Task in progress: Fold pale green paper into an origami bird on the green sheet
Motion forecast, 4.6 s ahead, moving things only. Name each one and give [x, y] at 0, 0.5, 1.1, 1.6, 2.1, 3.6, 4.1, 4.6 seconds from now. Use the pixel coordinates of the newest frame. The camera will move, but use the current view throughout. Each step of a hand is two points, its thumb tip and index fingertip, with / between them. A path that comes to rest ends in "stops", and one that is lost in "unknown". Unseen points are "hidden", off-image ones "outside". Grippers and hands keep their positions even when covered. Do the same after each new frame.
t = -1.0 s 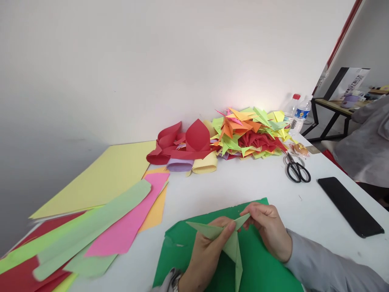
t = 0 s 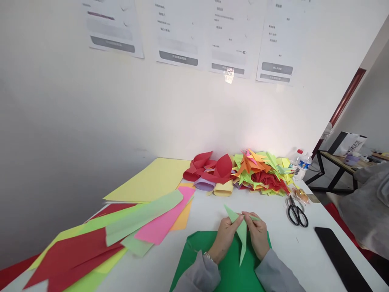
pale green origami bird: [241, 225] [238, 223] [237, 222] [238, 221] [238, 225] [246, 231] stops
left hand: [246, 216]/[239, 226] [237, 210]/[239, 219] [231, 206]/[233, 213] [227, 204]/[223, 217] [220, 202]/[222, 213] [247, 226]/[240, 243] stops
right hand: [245, 214]/[240, 220] [241, 219]/[245, 230] [241, 219]/[245, 231] [241, 218]/[248, 231] [242, 221]/[248, 235] [243, 220]/[248, 231] stops

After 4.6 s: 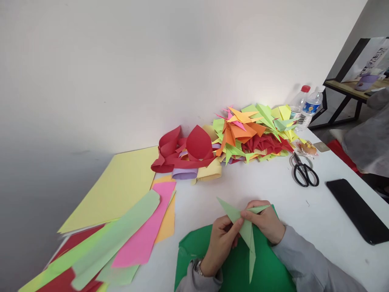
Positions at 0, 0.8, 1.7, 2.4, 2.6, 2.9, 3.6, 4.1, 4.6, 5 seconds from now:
left hand: [244, 218]/[240, 233] [223, 206]/[219, 230] [234, 216]/[232, 230] [241, 218]/[237, 235] [240, 217]/[236, 233] [240, 216]/[241, 228] stops
right hand: [239, 212]/[246, 220] [239, 222]/[251, 224] [241, 215]/[249, 220] [242, 210]/[249, 222] [242, 209]/[249, 219] [239, 214]/[247, 221] [249, 199]/[241, 209] [252, 198]/[242, 205] [256, 195]/[244, 206] [238, 220]/[240, 216]

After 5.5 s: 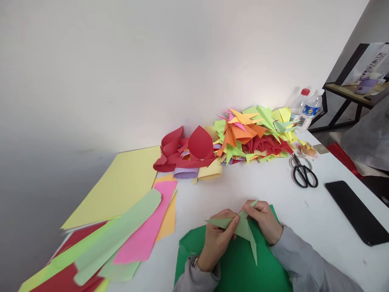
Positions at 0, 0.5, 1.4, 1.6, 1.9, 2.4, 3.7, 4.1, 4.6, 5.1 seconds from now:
pale green origami bird: [242, 225] [241, 205] [240, 207] [240, 206] [240, 205] [239, 203] [230, 190] [227, 189] [222, 189] [225, 190]
left hand: [240, 216]/[242, 225] [240, 196]/[240, 202] [240, 197]/[240, 203] [240, 197]/[240, 202] [240, 196]/[239, 200] [238, 193]/[237, 199] [237, 191]/[234, 200] [238, 192]/[238, 201] stops
right hand: [243, 205]/[245, 219] [240, 193]/[243, 198] [252, 181]/[246, 195] [252, 182]/[246, 195] [251, 182]/[247, 195] [240, 197]/[245, 206] [237, 198]/[246, 208] [238, 197]/[246, 208] [243, 191]/[243, 205] [241, 194]/[242, 201]

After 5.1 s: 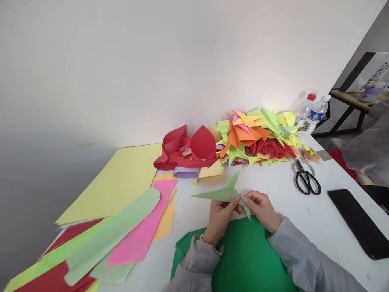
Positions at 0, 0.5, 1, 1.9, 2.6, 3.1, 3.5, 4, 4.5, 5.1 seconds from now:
pale green origami bird: [227, 193] [229, 194] [228, 193] [223, 189] [220, 188] [218, 188] [222, 186] [224, 189] [226, 192] [222, 190]
left hand: [241, 197]/[240, 204] [244, 199]/[244, 200] [238, 194]/[242, 196] [233, 191]/[234, 189] [229, 190]/[231, 185] [227, 190]/[228, 189] [234, 193]/[231, 195] [239, 195]/[237, 195] [246, 202]/[239, 195] [242, 199]/[237, 198]
right hand: [243, 198]/[243, 205] [243, 202]/[240, 196] [245, 199]/[241, 194] [243, 202]/[243, 197] [247, 206]/[240, 201] [244, 212]/[237, 206] [242, 211]/[236, 212] [247, 196]/[248, 200] [248, 192]/[251, 198] [242, 198]/[248, 206]

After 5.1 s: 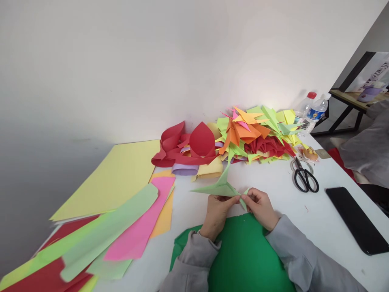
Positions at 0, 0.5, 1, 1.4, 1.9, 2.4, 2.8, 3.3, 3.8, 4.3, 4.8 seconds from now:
left hand: [241, 196]/[236, 195] [242, 197]/[236, 197] [242, 197]/[235, 196] [239, 196]/[232, 199] [241, 196]/[235, 193] [241, 197]/[235, 191] [239, 195]/[235, 188] [237, 199]/[233, 182] [238, 197]/[236, 192] [239, 195]/[238, 191] [240, 194]/[235, 194]
right hand: [241, 195]/[247, 203] [241, 195]/[247, 203] [241, 197]/[247, 205] [242, 196]/[244, 204] [245, 192]/[249, 193] [254, 185]/[249, 192] [248, 198]/[238, 196] [246, 199]/[241, 199] [245, 198]/[240, 196] [245, 197]/[241, 195] [245, 202]/[239, 199]

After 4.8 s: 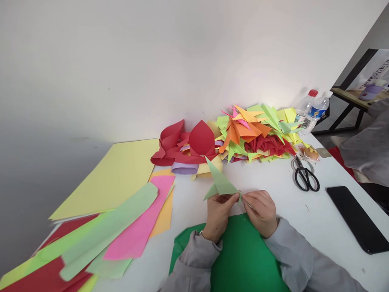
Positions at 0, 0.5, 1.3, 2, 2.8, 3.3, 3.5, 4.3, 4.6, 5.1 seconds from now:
pale green origami bird: [221, 184] [220, 183] [220, 186] [223, 185] [227, 182] [227, 181] [228, 181] [233, 180] stops
left hand: [240, 193]/[236, 194] [238, 192]/[234, 191] [242, 198]/[237, 192] [244, 199]/[239, 194] [246, 198]/[242, 199] [247, 201]/[241, 200] [247, 200]/[242, 199] [249, 201]/[244, 203] [251, 204]/[245, 205] [249, 204]/[241, 215]
right hand: [245, 201]/[239, 198] [239, 206]/[234, 194] [246, 198]/[241, 197] [246, 197]/[242, 198] [246, 193]/[246, 198] [246, 193]/[247, 199] [248, 191]/[246, 198] [249, 189]/[251, 197] stops

